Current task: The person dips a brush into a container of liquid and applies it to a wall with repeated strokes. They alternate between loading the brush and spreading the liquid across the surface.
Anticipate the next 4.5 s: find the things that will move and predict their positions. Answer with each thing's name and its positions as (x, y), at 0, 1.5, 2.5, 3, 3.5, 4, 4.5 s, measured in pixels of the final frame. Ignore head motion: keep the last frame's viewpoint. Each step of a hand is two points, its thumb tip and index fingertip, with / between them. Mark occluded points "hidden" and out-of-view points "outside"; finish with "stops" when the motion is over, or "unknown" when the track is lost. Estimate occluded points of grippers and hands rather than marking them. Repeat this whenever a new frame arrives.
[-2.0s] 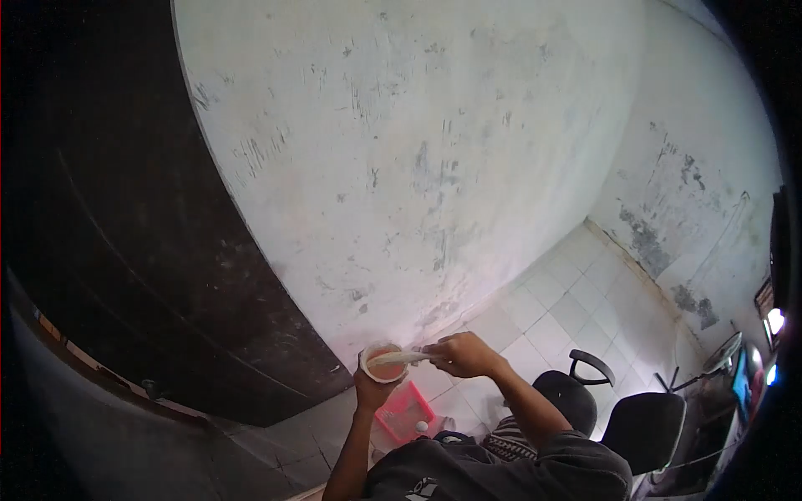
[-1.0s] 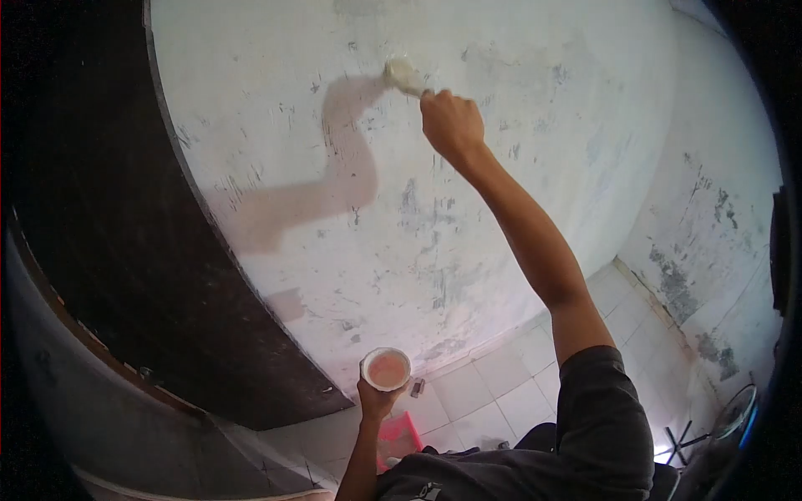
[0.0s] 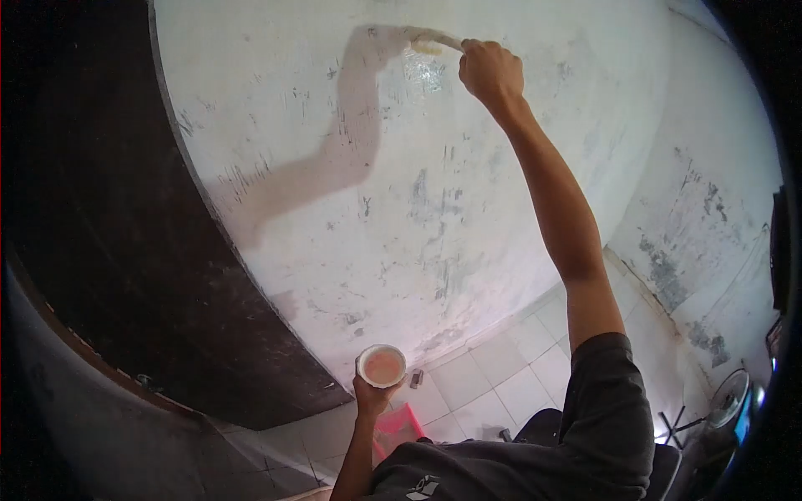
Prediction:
flat paintbrush with pale handle: (441, 40) (461, 31) (422, 139) (435, 96) (420, 220) (434, 233) (429, 157)
small white-rimmed cup of pinkish liquid: (381, 367) (393, 372) (384, 381) (380, 385) (378, 386) (386, 385) (385, 384)
left hand: (402, 379)/(379, 358) (415, 383)/(390, 361) (406, 392)/(382, 371) (404, 397)/(381, 374) (399, 397)/(378, 377) (408, 394)/(387, 375) (407, 394)/(387, 376)
right hand: (469, 58)/(470, 56) (482, 59)/(483, 55) (450, 148)/(447, 146) (456, 125)/(457, 112) (444, 239)/(445, 236) (442, 245)/(441, 261) (439, 169)/(438, 189)

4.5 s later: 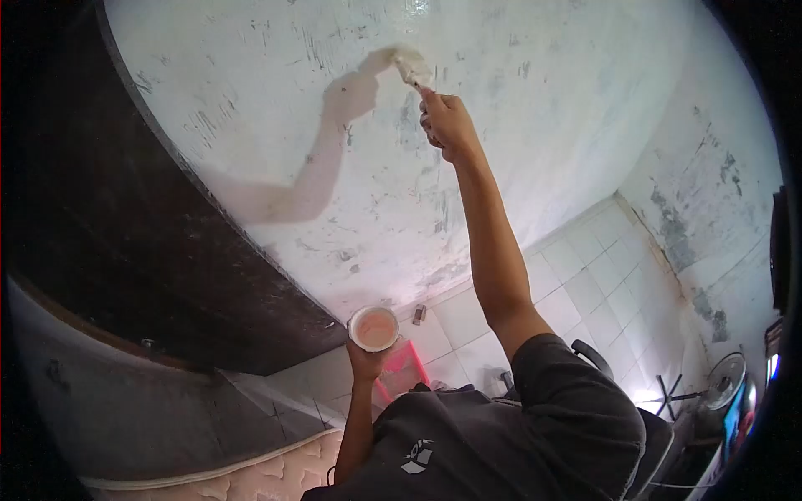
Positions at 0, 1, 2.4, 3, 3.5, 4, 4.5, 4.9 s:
flat paintbrush with pale handle: (411, 75) (416, 122) (411, 58) (422, 241) (397, 292) (370, 348) (367, 254) (382, 153)
small white-rimmed cup of pinkish liquid: (373, 329) (373, 327) (373, 338) (367, 340) (356, 342) (351, 349) (337, 349) (331, 352)
left hand: (396, 340)/(375, 321) (398, 335)/(378, 318) (395, 348)/(370, 329) (391, 352)/(369, 333) (377, 353)/(351, 331) (372, 359)/(347, 335) (357, 361)/(333, 341) (353, 362)/(329, 342)
right hand: (425, 88)/(424, 111) (421, 131)/(421, 150) (418, 66)/(422, 83) (421, 245)/(425, 257) (419, 305)/(430, 319) (394, 353)/(408, 359) (390, 287)/(387, 290) (389, 189)/(398, 178)

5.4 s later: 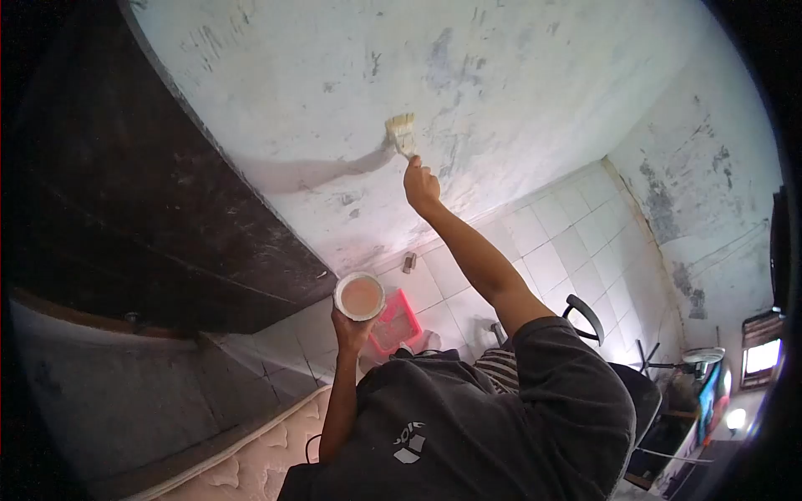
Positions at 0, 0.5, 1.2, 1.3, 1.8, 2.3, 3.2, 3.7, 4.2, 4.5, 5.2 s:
flat paintbrush with pale handle: (405, 140) (412, 200) (423, 130) (424, 129) (398, 49) (391, 98) (406, 64) (400, 17) (406, 179) (429, 100) (449, 17)
small white-rimmed cup of pinkish liquid: (360, 297) (365, 298) (366, 301) (365, 303) (362, 306) (357, 310) (346, 320) (342, 325) (342, 321) (349, 317) (398, 289)
left hand: (385, 308)/(359, 287) (388, 310)/(364, 290) (393, 310)/(366, 290) (392, 310)/(365, 292) (386, 316)/(358, 294) (382, 321)/(354, 299) (370, 331)/(341, 310) (367, 338)/(338, 313) (366, 336)/(339, 309) (371, 331)/(345, 304) (422, 299)/(395, 280)
right hand: (413, 168)/(420, 166) (422, 213)/(417, 226) (427, 163)/(428, 166) (432, 161)/(426, 167) (396, 96)/(411, 87) (394, 136)/(402, 133) (412, 95)/(423, 91) (410, 57)/(420, 58) (420, 194)/(420, 193) (441, 124)/(447, 121) (462, 58)/(470, 56)

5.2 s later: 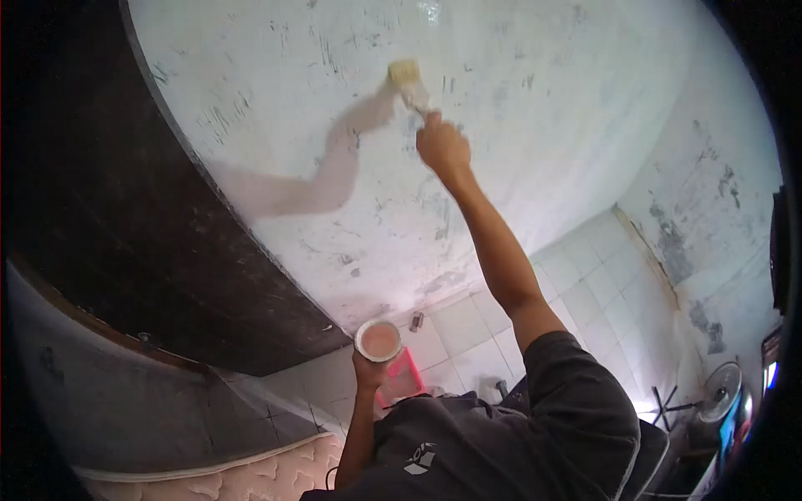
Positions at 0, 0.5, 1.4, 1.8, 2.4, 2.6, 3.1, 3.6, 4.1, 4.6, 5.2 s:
flat paintbrush with pale handle: (414, 91) (411, 254) (352, 345) (333, 363) (330, 367) (333, 366) (344, 360) (346, 351) (347, 355) (340, 361) (351, 360)
small white-rimmed cup of pinkish liquid: (378, 341) (373, 335) (347, 352) (337, 365) (332, 367) (334, 366) (332, 363) (336, 360) (337, 358) (342, 361) (345, 362)
left hand: (400, 351)/(377, 332) (390, 342)/(371, 325) (365, 361)/(338, 338) (360, 373)/(336, 349) (353, 376)/(331, 351) (351, 376)/(330, 353) (351, 373)/(327, 350) (353, 367)/(329, 346) (355, 367)/(330, 345) (366, 370)/(338, 346) (366, 371)/(340, 348)
right hand: (426, 129)/(436, 126) (428, 267)/(436, 268) (372, 345)/(385, 335) (352, 366)/(354, 363) (350, 372)/(351, 369) (350, 367)/(356, 364) (366, 364)/(379, 356) (368, 353)/(381, 352) (367, 351)/(383, 361) (349, 363)/(365, 368) (368, 358)/(385, 365)

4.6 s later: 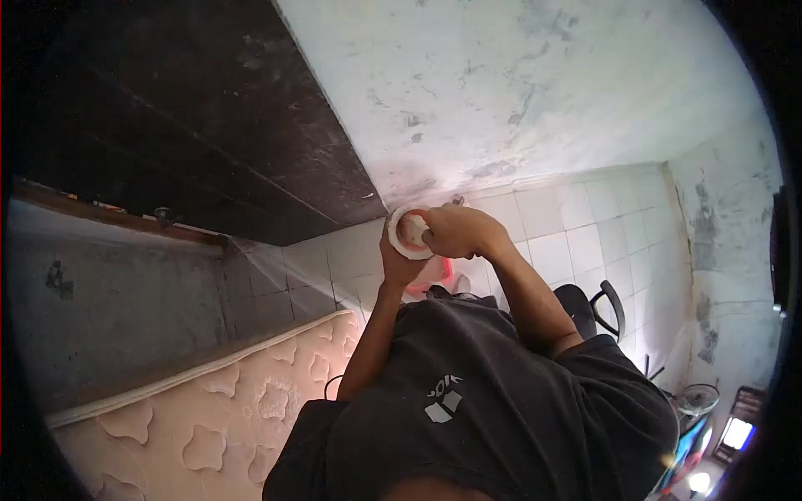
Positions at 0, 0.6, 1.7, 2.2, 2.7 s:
flat paintbrush with pale handle: (420, 230) (432, 231) (459, 208) (486, 128) hidden
small white-rimmed cup of pinkish liquid: (412, 232) (417, 233) (432, 206) (431, 185) (417, 198)
left hand: (439, 246)/(412, 212) (439, 247)/(413, 216) (455, 222)/(435, 188) (456, 204)/(431, 174) (442, 216)/(416, 185)
right hand: (433, 234)/(448, 243) (455, 231)/(471, 243) (490, 215)/(499, 231) (520, 156)/(519, 165) outside

